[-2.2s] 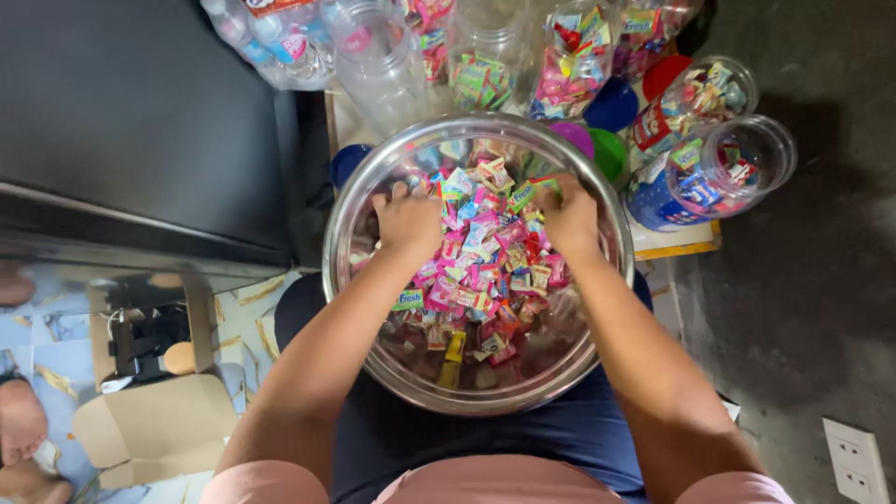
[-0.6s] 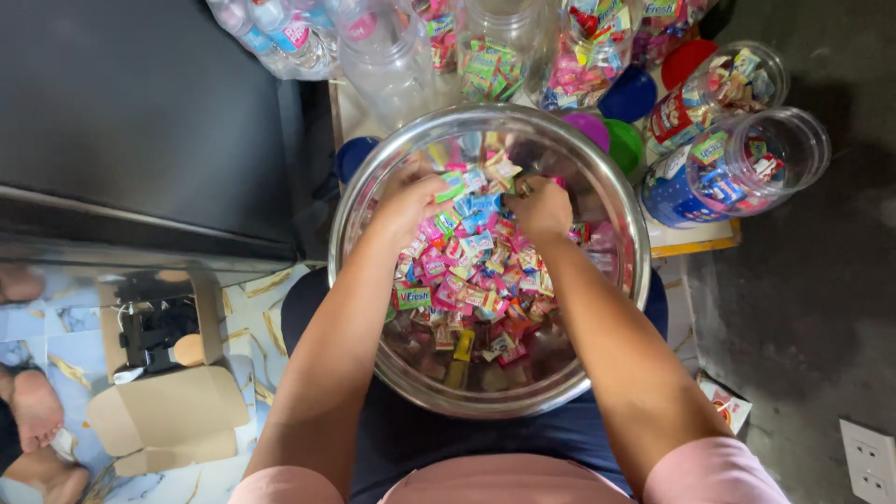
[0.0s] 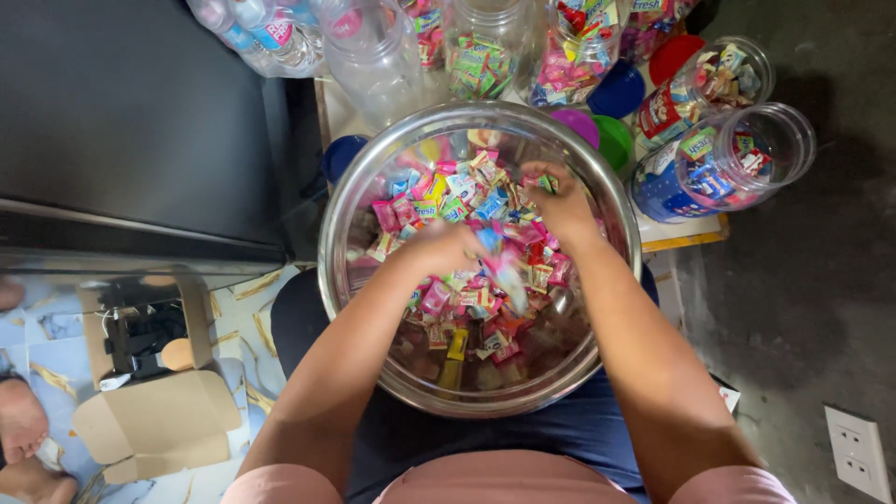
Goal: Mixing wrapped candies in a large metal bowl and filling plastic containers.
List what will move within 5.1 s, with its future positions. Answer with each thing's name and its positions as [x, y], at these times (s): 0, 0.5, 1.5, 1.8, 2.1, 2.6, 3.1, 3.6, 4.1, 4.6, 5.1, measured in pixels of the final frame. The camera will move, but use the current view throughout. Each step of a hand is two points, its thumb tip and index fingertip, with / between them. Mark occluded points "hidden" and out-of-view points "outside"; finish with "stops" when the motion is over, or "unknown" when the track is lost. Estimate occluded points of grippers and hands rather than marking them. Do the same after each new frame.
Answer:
pile of assorted wrapped candies: [473, 246] [475, 252] [478, 251] [482, 256] [482, 252] [491, 260] stops
handful of green candy packets: [545, 182] [536, 190] [520, 204] [515, 220] [506, 199] [511, 110] outside outside outside hidden hidden
left hand: [471, 263]/[476, 253] [451, 228]/[451, 198] [460, 243]/[464, 222] [462, 218]/[459, 210] [456, 209]/[447, 210] [493, 129]/[485, 122] outside outside outside outside [439, 242]/[434, 221]
right hand: [524, 192]/[524, 171] [504, 218]/[501, 202] [501, 221]/[508, 210] [510, 210]/[499, 177] [526, 204]/[505, 164] [518, 130]/[522, 77] outside outside outside outside [458, 298]/[444, 270]

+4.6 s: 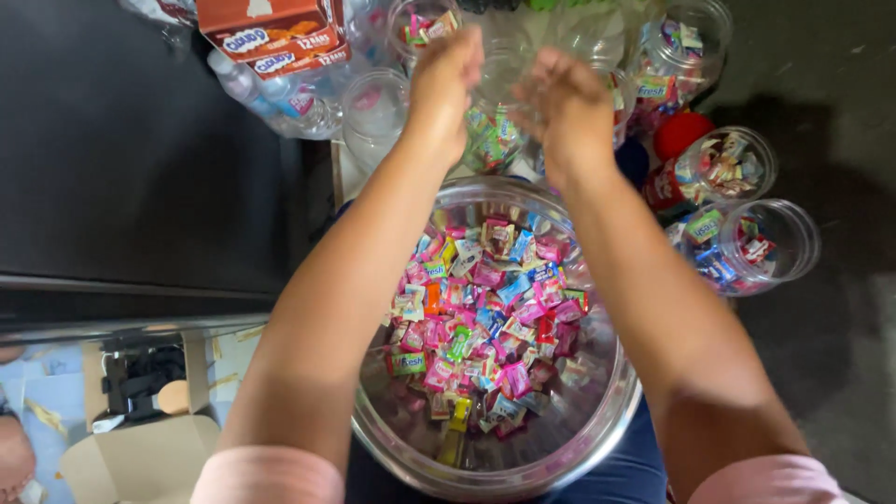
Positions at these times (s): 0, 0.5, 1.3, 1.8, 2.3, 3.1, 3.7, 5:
pile of assorted wrapped candies: [483, 316] [481, 322] [477, 311] [467, 322] [471, 312] [466, 318] [468, 322] [476, 349]
left hand: [463, 26]/[465, 30] [436, 298]/[432, 277] [413, 335]/[414, 333] [425, 283]/[429, 278] [435, 264]/[436, 261] [413, 257]/[421, 260] [441, 265]/[435, 260] [449, 245]/[469, 247]
right hand: [549, 80]/[542, 54] [451, 354]/[439, 325] [461, 384]/[442, 357] [530, 285]/[520, 270] [503, 278]/[531, 249] [532, 272]/[524, 260] [521, 287]/[517, 259] [508, 287]/[500, 247]

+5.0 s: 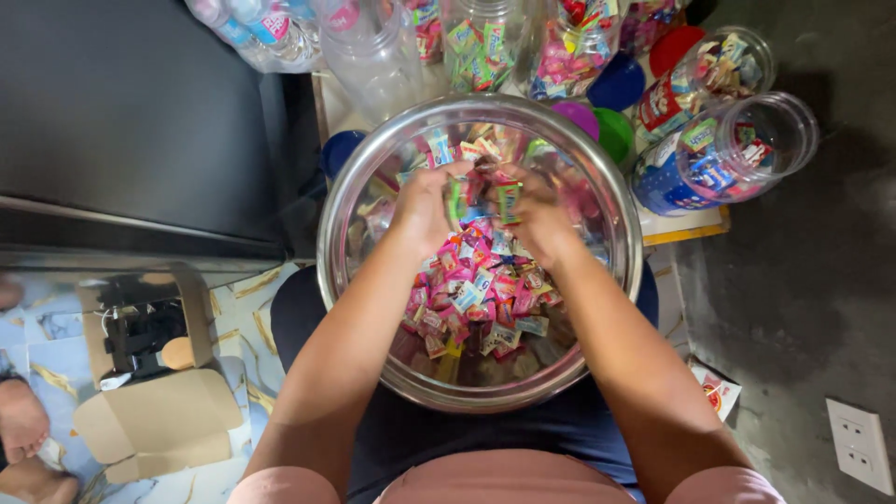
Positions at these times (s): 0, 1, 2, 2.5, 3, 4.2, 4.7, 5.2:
pile of assorted wrapped candies: [479, 273] [476, 239] [479, 256] [470, 263] [472, 262] [471, 256] stops
handful of green candy packets: [504, 202] outside hidden hidden hidden hidden hidden hidden
left hand: [445, 169]/[466, 171] outside [509, 286]/[503, 228] [427, 232]/[408, 212] [457, 195]/[472, 206] [432, 281]/[424, 266] [428, 233]/[440, 220] [438, 248]/[439, 232]
right hand: [509, 209]/[498, 168] outside [519, 203]/[521, 182] [506, 211]/[521, 189] [494, 201]/[474, 200] [471, 246]/[476, 222] [498, 216]/[492, 206] [503, 205]/[495, 199]

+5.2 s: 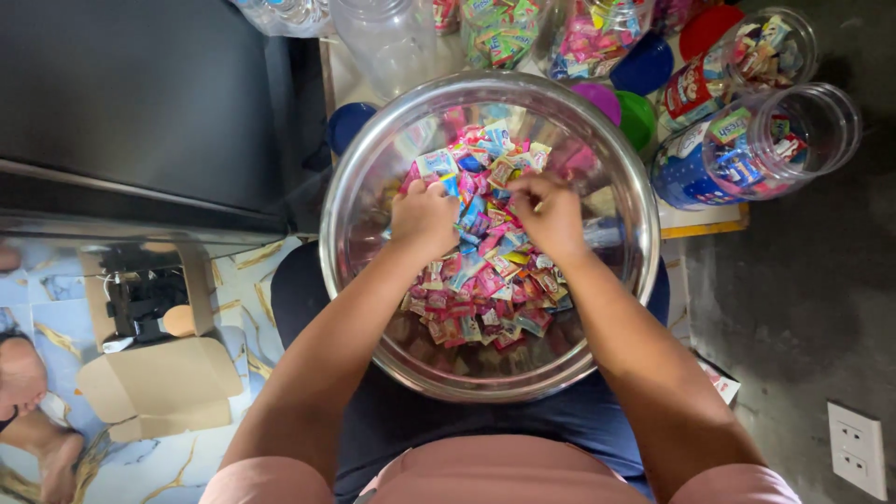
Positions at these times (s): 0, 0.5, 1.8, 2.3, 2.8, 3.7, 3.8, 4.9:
pile of assorted wrapped candies: [483, 241] [480, 247] [478, 242] [482, 233] [493, 233] [485, 223] [484, 217] [494, 216]
left hand: [451, 231]/[452, 215] [467, 190]/[468, 183] [395, 168]/[411, 181] [474, 273]/[439, 233] [429, 162]/[459, 160] [481, 348]/[464, 309] [515, 324]/[504, 309] [474, 147]/[447, 127]
right hand: [521, 190]/[513, 184] [500, 204]/[494, 190] [536, 197]/[524, 162] [545, 243]/[552, 239] [527, 203]/[512, 184] [549, 254]/[554, 256] [533, 255]/[528, 247] [565, 170]/[566, 153]

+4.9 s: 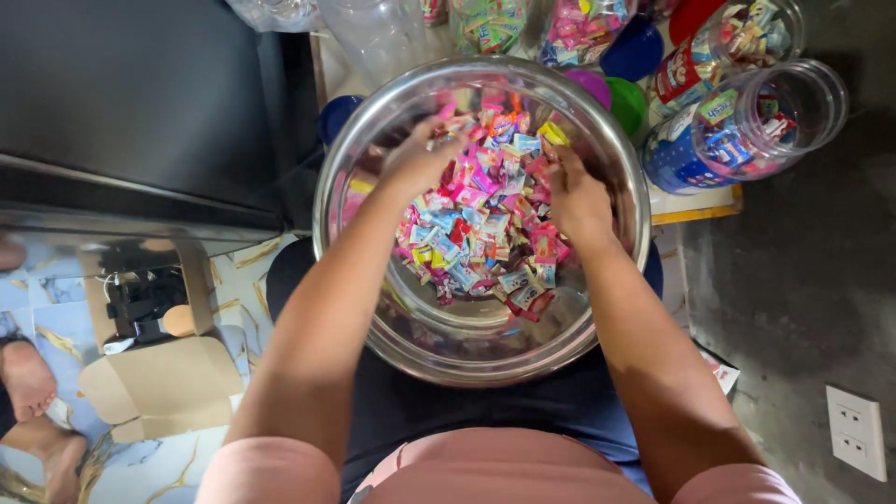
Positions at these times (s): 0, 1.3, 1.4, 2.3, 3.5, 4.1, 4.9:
clear plastic candy jar: [434, 11] [434, 11] [434, 11] outside [552, 73] [571, 109] [584, 105]
pile of assorted wrapped candies: [487, 210] [497, 244] stops
left hand: [464, 141]/[438, 121] [539, 167]/[546, 125] [542, 153]/[549, 124] outside [477, 181]/[474, 176] [453, 158]/[472, 154] [476, 201]/[482, 187]
right hand: [556, 162]/[557, 145] [559, 142]/[560, 98] [560, 114]/[549, 82] outside [666, 76]/[583, 27] [534, 169]/[682, 68] [577, 160]/[692, 51]

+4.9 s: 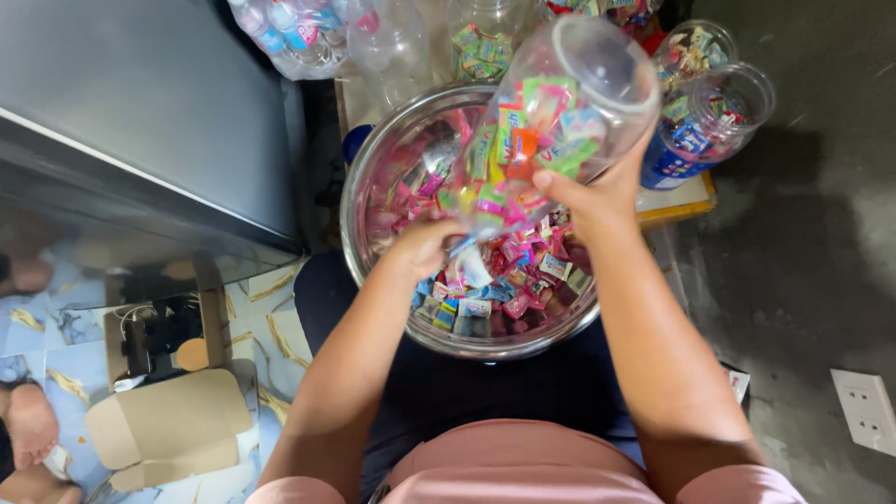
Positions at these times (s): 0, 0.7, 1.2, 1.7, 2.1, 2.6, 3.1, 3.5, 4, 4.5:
clear plastic candy jar: [553, 133] [520, 124] [522, 108] [558, 94] [456, 116] [307, 107] [362, 69] [382, 60] [375, 75] [375, 75]
pile of assorted wrapped candies: [497, 269] [497, 269] [497, 269] [497, 269] [497, 269] [497, 269] [476, 254] [469, 252] [468, 260] [465, 250]
large metal bowl: [487, 221] [487, 221] [487, 221] [487, 221] [487, 221] [487, 249] [455, 229] stops
left hand: [465, 226]/[470, 213] [426, 210]/[418, 176] [430, 207]/[428, 169] [463, 216]/[436, 139] [461, 181]/[357, 115] [333, 125]/[207, 76] [397, 95]/[312, 26] [412, 92]/[325, 27] [427, 204]/[429, 194] [424, 190]/[421, 183]
right hand: [546, 178]/[635, 81] [476, 189]/[578, 72] [496, 168]/[630, 45] [574, 114]/[643, 56] [548, 104]/[481, 107] [459, 142]/[459, 105] [463, 162]/[452, 128] [494, 196]/[488, 187] [449, 224]/[451, 210] [459, 225]/[462, 208]

